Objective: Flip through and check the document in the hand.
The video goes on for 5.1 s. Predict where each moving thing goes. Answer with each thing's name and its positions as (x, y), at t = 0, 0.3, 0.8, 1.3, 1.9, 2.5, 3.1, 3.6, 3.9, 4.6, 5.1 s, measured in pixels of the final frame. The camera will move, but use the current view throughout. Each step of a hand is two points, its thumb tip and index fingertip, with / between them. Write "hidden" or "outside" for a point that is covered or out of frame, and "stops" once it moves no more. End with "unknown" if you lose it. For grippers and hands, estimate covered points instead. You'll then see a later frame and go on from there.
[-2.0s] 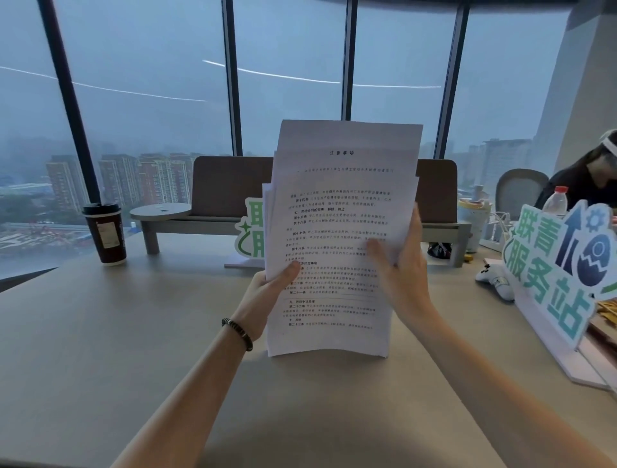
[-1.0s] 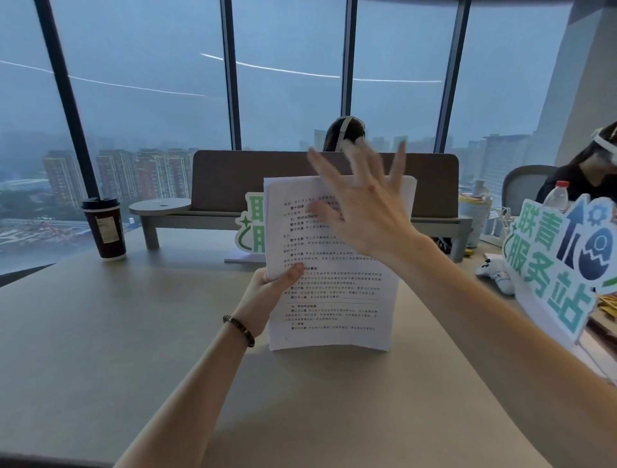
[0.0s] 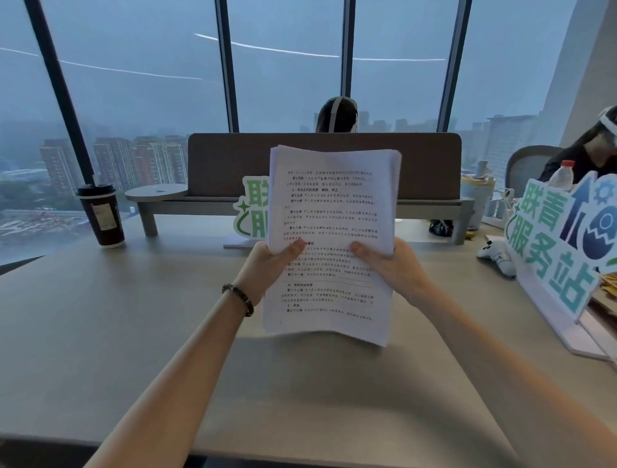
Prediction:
stack of printed white papers: (331, 245) (331, 262) (348, 256) (319, 249) (316, 255) (315, 251) (349, 247) (339, 249) stops
left hand: (302, 242)/(307, 241) (287, 242)/(306, 246) (317, 265)/(322, 262) (269, 249)/(272, 240) (268, 261)/(270, 253) (273, 255)/(278, 248) (269, 223)/(295, 225) (306, 252)/(314, 247) (306, 251)/(311, 249) (309, 255)/(310, 255) (252, 220)/(297, 228)
right hand: (351, 244)/(354, 243) (353, 263)/(351, 264) (373, 257)/(371, 262) (389, 259)/(388, 247) (379, 262)/(377, 252) (388, 246)/(391, 246) (393, 247)/(392, 244) (379, 227)/(376, 226) (369, 232)/(380, 224) (358, 245)/(355, 252) (366, 245)/(360, 247)

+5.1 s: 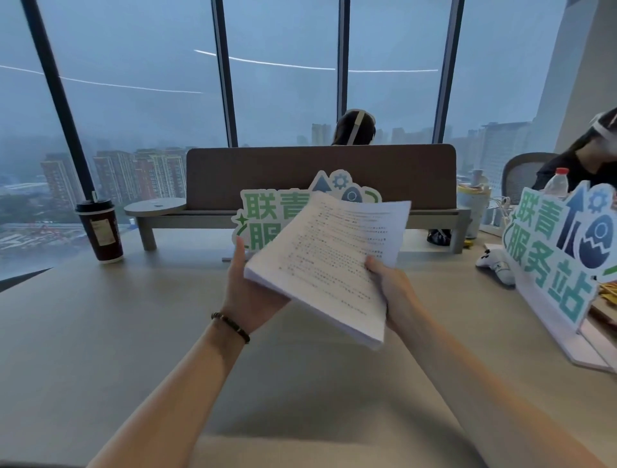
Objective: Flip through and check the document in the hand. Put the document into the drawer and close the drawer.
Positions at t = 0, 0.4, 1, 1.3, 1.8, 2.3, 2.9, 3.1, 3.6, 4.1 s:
stack of printed white papers: (335, 258) (338, 257) (316, 256) (311, 272) (301, 273) (246, 270) (63, 314) outside outside outside
left hand: (249, 236)/(295, 242) (306, 273)/(307, 265) (264, 255)/(267, 247) (266, 280)/(266, 269) (253, 272)/(257, 271) (192, 272)/(201, 271) outside outside outside outside
right hand: (364, 258)/(358, 259) (362, 262)/(358, 263) (383, 255)/(377, 247) (370, 277)/(367, 272) (359, 274)/(355, 270) (310, 267)/(304, 257) (174, 288)/(168, 276) (107, 311)/(101, 293) outside outside

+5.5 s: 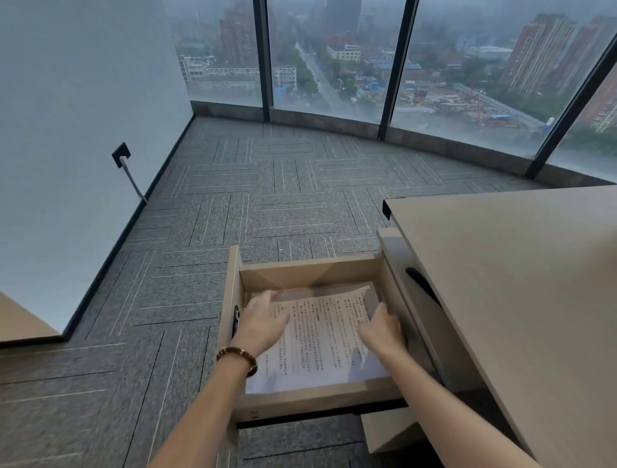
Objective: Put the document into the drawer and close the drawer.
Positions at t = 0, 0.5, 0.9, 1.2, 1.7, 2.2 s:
stack of printed white papers: (313, 338) (340, 347) (340, 347) (340, 347) (340, 347) hidden
light wooden desk drawer: (313, 340) (321, 340) (337, 338) (353, 337) (382, 330) (399, 320)
left hand: (285, 310)/(275, 293) (219, 292)/(234, 300) (248, 310)/(254, 299) (288, 307)/(293, 299) (352, 302)/(355, 289) (389, 299)/(390, 288)
right hand: (365, 323)/(379, 306) (389, 252)/(391, 240) (433, 255)/(435, 243) stops

